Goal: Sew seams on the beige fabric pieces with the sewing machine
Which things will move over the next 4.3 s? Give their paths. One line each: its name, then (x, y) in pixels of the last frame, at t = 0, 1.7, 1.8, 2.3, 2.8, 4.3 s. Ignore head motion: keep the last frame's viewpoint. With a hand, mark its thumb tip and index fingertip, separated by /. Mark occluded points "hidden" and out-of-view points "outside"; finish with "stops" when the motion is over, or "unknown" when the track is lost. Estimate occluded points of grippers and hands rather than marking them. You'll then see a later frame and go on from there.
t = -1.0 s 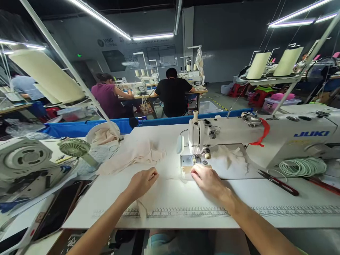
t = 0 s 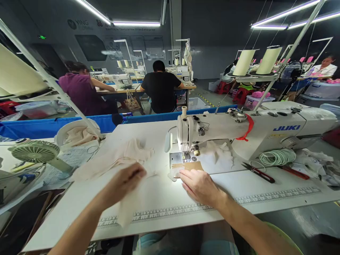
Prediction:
long beige fabric piece: (131, 197) hidden (139, 179) (139, 180) (139, 180) (141, 178)
small beige fabric panel: (178, 172) (182, 170) (182, 169) (185, 165) (186, 161) (173, 168)
right hand: (184, 182)/(181, 180) (188, 172)/(184, 170) (188, 172)/(185, 171) (190, 167)/(186, 166) (195, 164)/(190, 164) (177, 179)/(175, 170)

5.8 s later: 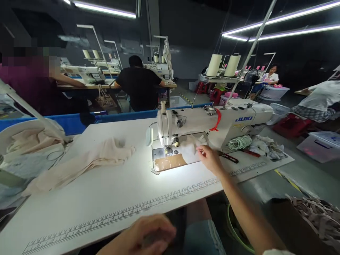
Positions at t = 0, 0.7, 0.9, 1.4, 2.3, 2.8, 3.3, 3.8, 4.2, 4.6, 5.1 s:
long beige fabric piece: (88, 161) (88, 161) (88, 161) (88, 162) (130, 184) (132, 182) (133, 183) (136, 186) (137, 183) (139, 182) (139, 178)
small beige fabric panel: (191, 149) (188, 149) (190, 149) (192, 151) (163, 164) (166, 162) (165, 163) (166, 161) (168, 156) (169, 154) (169, 152)
right hand: (199, 153)/(196, 153) (200, 150)/(196, 148) (200, 149)/(197, 148) (200, 148)/(197, 146) (165, 167)/(166, 165) (171, 163)/(171, 165) (168, 164)/(167, 163) (168, 163)/(166, 162) (173, 157)/(171, 158) (174, 156)/(172, 158) (174, 148)/(175, 154)

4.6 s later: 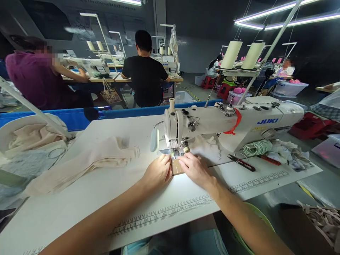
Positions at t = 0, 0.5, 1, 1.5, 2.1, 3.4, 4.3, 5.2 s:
long beige fabric piece: (143, 186) (143, 182) (139, 185) (139, 199) (133, 204) (119, 205) (132, 182) (125, 182)
small beige fabric panel: (176, 156) (176, 154) (171, 155) (168, 170) (159, 175) (166, 171) (172, 165) (171, 163)
left hand: (171, 166)/(172, 165) (170, 165)/(171, 165) (162, 157)/(162, 160) (166, 170)/(160, 177) (146, 172)/(143, 179) (144, 169)/(139, 177) (173, 161)/(166, 164) (166, 160)/(167, 161)
right hand: (181, 159)/(179, 161) (181, 150)/(183, 157) (182, 156)/(181, 161) (165, 171)/(169, 164) (164, 174)/(162, 172) (179, 175)/(173, 175) (180, 166)/(177, 168) (178, 169)/(175, 166)

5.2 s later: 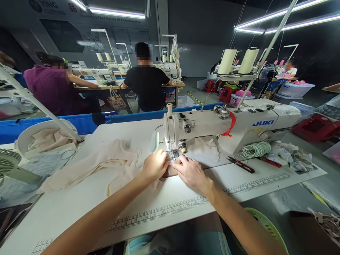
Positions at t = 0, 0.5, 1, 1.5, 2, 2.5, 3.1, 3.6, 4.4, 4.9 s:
long beige fabric piece: (127, 181) (125, 181) (126, 182) (125, 183) (125, 180) (126, 179) outside outside hidden hidden
small beige fabric panel: (171, 164) (173, 163) (176, 158) (176, 157) (175, 156) (172, 156) outside (166, 246) hidden hidden
left hand: (166, 161)/(167, 163) (167, 173)/(173, 170) (170, 168)/(172, 168) (169, 169)/(172, 169) (168, 166)/(171, 166) (162, 158)/(168, 155) outside outside (198, 158)/(201, 154) (199, 148)/(200, 149)
right hand: (178, 170)/(175, 167) (178, 167)/(174, 164) (184, 160)/(180, 160) (182, 151)/(184, 159) (180, 151)/(183, 163) (184, 156)/(181, 158) outside (179, 240)/(182, 244) (208, 151)/(207, 152) (208, 152)/(209, 152)

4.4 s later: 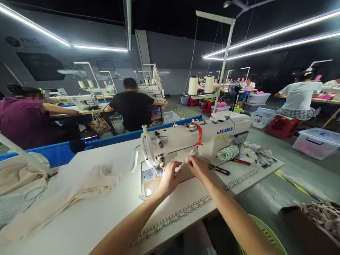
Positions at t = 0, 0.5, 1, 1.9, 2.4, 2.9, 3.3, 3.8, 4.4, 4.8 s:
long beige fabric piece: (72, 195) (72, 195) (72, 195) (72, 195) (73, 199) (73, 196) (109, 214) (116, 224) (119, 222) (123, 220)
small beige fabric panel: (182, 160) (185, 161) (183, 165) (182, 165) (160, 182) (152, 188) (150, 188) (154, 186) (155, 185) (155, 182)
left hand: (179, 171)/(182, 166) (182, 161)/(182, 162) (173, 170)/(174, 173) (108, 184)/(111, 183) (103, 181)/(102, 186) (104, 185)/(101, 190) (138, 183)/(135, 189) (151, 183)/(148, 185) (150, 182)/(149, 184) (149, 192)/(153, 193)
right hand: (190, 162)/(189, 163) (190, 163)/(191, 163) (193, 164)/(191, 163) (182, 159)/(179, 156) (164, 188)/(160, 188) (156, 197)/(156, 197) (154, 191)/(156, 190) stops

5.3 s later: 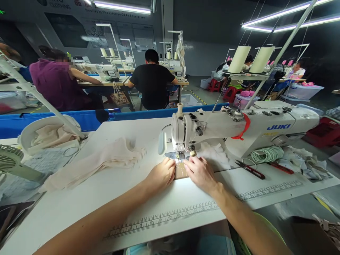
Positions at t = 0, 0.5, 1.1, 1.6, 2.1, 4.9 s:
long beige fabric piece: (147, 190) (148, 187) (148, 187) (149, 187) (151, 195) (135, 184)
small beige fabric panel: (180, 161) (181, 159) (181, 158) (180, 158) (175, 169) (176, 169)
right hand: (186, 164)/(183, 166) (187, 163)/(186, 167) (188, 154)/(189, 160) (189, 157)/(188, 162) (176, 170)/(178, 169) (186, 173)/(180, 172)

